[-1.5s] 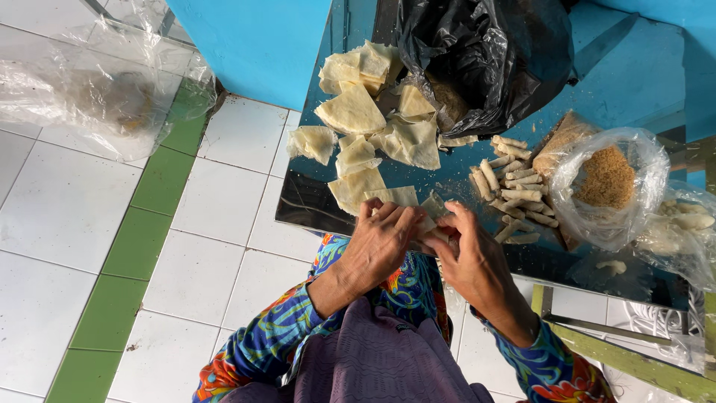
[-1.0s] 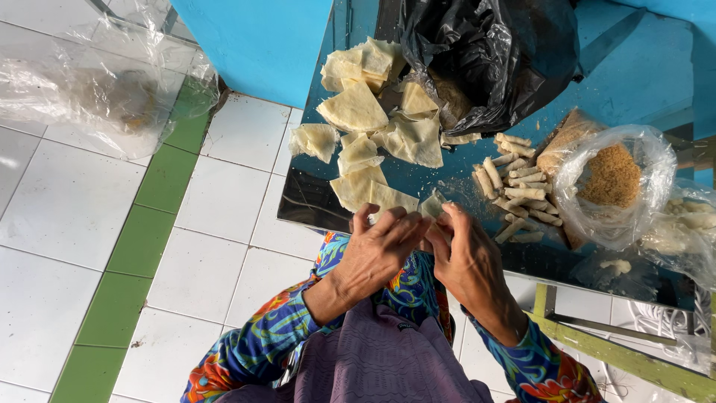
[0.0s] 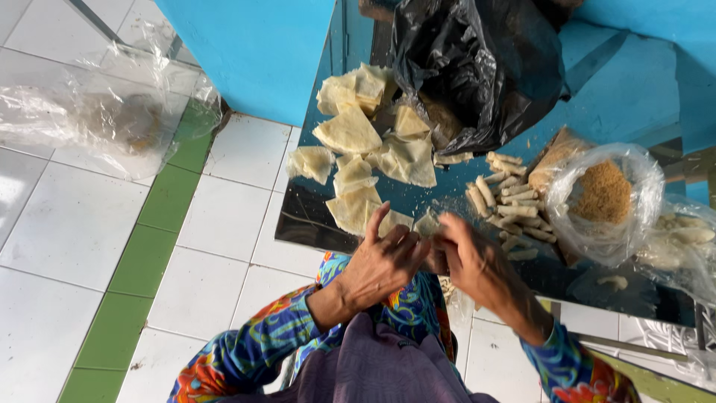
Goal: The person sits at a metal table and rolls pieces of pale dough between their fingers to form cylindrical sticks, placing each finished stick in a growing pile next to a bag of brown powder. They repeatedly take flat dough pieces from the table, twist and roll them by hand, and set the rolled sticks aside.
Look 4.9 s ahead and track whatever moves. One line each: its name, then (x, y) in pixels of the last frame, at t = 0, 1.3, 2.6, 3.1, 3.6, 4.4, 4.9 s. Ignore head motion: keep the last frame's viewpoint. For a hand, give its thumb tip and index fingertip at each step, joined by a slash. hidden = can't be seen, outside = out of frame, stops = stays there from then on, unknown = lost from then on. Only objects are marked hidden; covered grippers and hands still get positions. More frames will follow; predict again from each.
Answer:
pale dough wrapper: (390, 222) (390, 222) (446, 249) stops
left hand: (411, 256)/(421, 239) (416, 242)/(419, 213) (424, 284)/(434, 261) (400, 280)/(427, 256) (421, 277)/(429, 257) (423, 275)/(427, 261) (419, 259)/(418, 244)
right hand: (443, 243)/(445, 215) (451, 243)/(448, 208) (611, 339)/(607, 295) (528, 288)/(489, 256) (483, 249)/(453, 222) (486, 246)/(458, 226) (580, 186)/(582, 171)

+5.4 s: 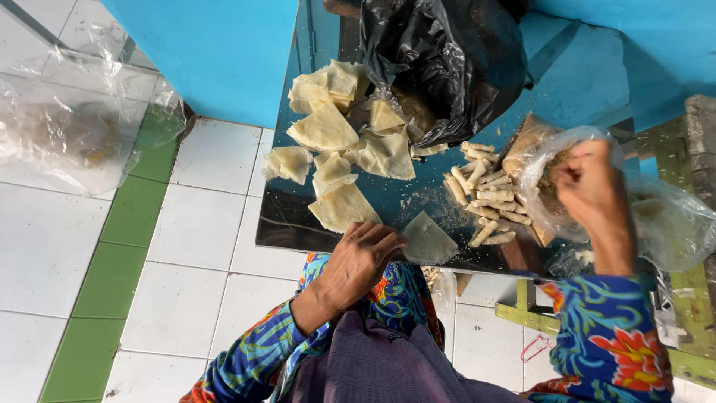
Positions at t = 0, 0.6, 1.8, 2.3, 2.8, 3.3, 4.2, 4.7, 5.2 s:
pale dough wrapper: (426, 241) (423, 239) (423, 224) (425, 228) (421, 224) (421, 221) hidden hidden hidden
pale dough wrapper: (343, 209) (343, 209) (343, 209) (343, 209) (343, 209) (343, 209) (422, 230) (418, 225) (487, 184)
left hand: (401, 255)/(403, 243) (400, 252)/(401, 244) (412, 249)/(417, 233) (408, 240)/(412, 231) (399, 247)/(404, 229) (413, 249)/(413, 218) (398, 263)/(400, 246) (393, 261)/(406, 240) (403, 251)/(412, 235)
right hand: (557, 175)/(577, 151) (447, 256)/(434, 241) (429, 241)/(432, 204) (434, 239)/(437, 202) (433, 241)/(437, 213) (434, 247)/(434, 215) (486, 212)/(493, 188) (436, 237)/(437, 206) (513, 182)/(532, 155)

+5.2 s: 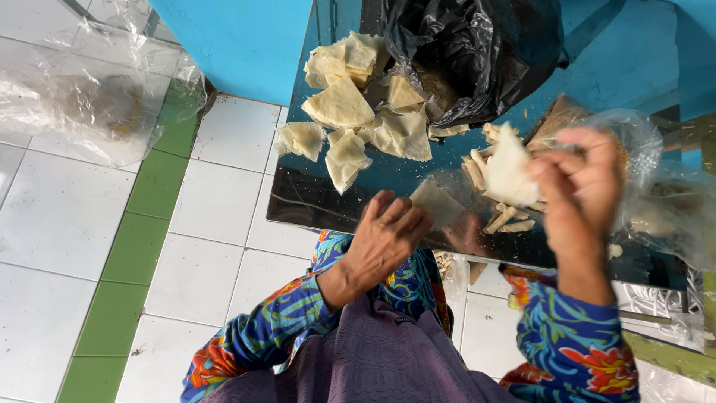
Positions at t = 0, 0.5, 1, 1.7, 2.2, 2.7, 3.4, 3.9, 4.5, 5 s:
pale dough wrapper: (509, 168) (423, 215) (439, 210) (435, 218) (436, 221) (436, 219) (433, 221) (436, 219) (430, 215) (429, 217)
pale dough wrapper: (436, 204) (374, 179) stops
left hand: (416, 234)/(427, 218) (383, 234)/(398, 210) (409, 231)/(417, 215) (397, 247)/(419, 221) (395, 247)/(417, 224) (397, 247)/(417, 224) (392, 243)/(417, 223) (397, 240)/(414, 223) (400, 240)/(415, 222) (401, 249)/(413, 227)
right hand: (538, 167)/(562, 139) (444, 223)/(448, 201) (469, 227)/(473, 195) (615, 281)/(600, 244) (558, 262)/(527, 236) (462, 213)/(446, 189) (594, 155)/(587, 127) (591, 145)/(595, 133) (447, 237)/(438, 226) (463, 238)/(451, 227)

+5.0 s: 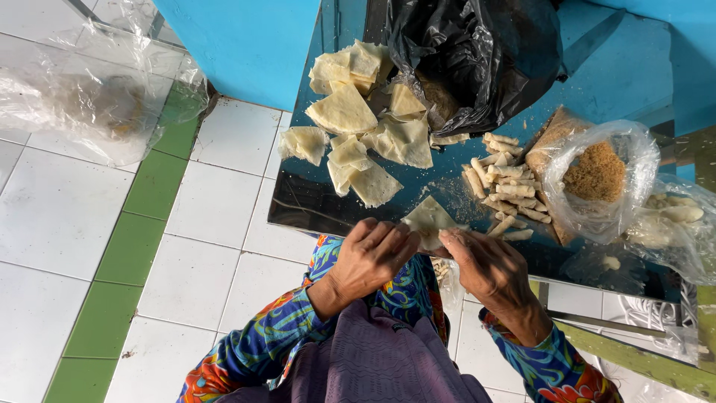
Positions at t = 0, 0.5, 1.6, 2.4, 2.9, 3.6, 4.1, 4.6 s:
pale dough wrapper: (428, 224) (428, 220) (428, 211) (428, 206) (423, 196) hidden hidden hidden
pale dough wrapper: (376, 185) (376, 185) (376, 185) (376, 185) (379, 180) (430, 204) (442, 202) (443, 232)
left hand: (400, 255)/(413, 233) (412, 251)/(425, 229) (410, 237)/(419, 220) (409, 241)/(417, 209) (370, 201)/(372, 186) (410, 191)/(415, 200) (436, 226)/(429, 209) (430, 220)/(438, 219)
right hand: (461, 246)/(450, 235) (433, 255)/(441, 218) (440, 236)/(443, 197) (447, 226)/(441, 201) (434, 202)/(439, 160) (448, 216)/(471, 162) (458, 208)/(475, 161) (459, 211)/(478, 160)

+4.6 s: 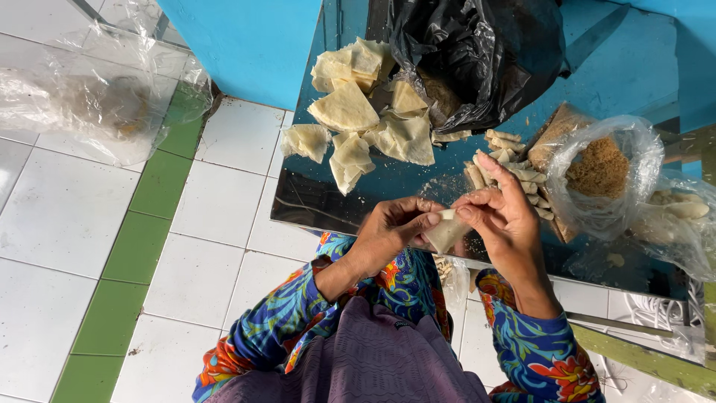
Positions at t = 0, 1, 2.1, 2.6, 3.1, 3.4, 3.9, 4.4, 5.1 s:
pale dough wrapper: (445, 229) (451, 229) (428, 226) (427, 226) (431, 224) (431, 227) (431, 224) (430, 225) (418, 223)
left hand: (433, 217)/(441, 216) (446, 229)/(441, 223) (399, 249)/(418, 227) (405, 255)/(417, 229) (403, 250)/(421, 227) (408, 251)/(423, 229) (407, 252)/(418, 231) (406, 253)/(413, 235) (403, 231)/(397, 224)
right hand: (462, 209)/(480, 157) (460, 212)/(473, 176) (453, 214)/(464, 186) (608, 302)/(605, 262) (488, 237)/(470, 223) (442, 243)/(431, 195) (500, 245)/(472, 237) (574, 179)/(573, 147) (426, 227)/(424, 210)

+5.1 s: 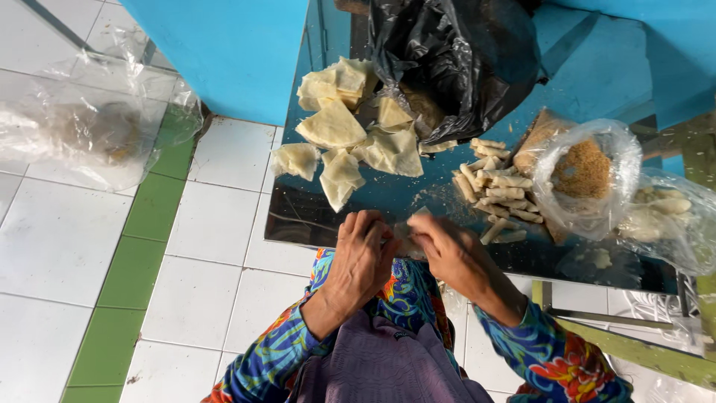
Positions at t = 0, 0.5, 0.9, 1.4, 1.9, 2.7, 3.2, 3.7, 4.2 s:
pale dough wrapper: (412, 233) (423, 234) (422, 230) (423, 221) (421, 220) (429, 216) (426, 213) (430, 201) hidden
pale dough wrapper: (394, 152) (394, 152) (394, 152) (394, 152) (394, 152) (394, 152) (394, 152) (399, 149) (418, 171)
left hand: (397, 243)/(390, 235) (401, 240)/(397, 238) (411, 257)/(416, 244) (411, 245)/(414, 231) (406, 250)/(412, 233) (410, 234)/(417, 220) (412, 244)/(420, 208) (388, 172)/(390, 158) (406, 171)/(406, 174)
right hand: (419, 237)/(416, 220) (453, 244)/(457, 211) (445, 249)/(441, 215) (429, 239)/(424, 199) (429, 240)/(432, 209) (432, 229)/(439, 193) (443, 253)/(437, 214) (440, 204)/(452, 167) (447, 197)/(480, 136)

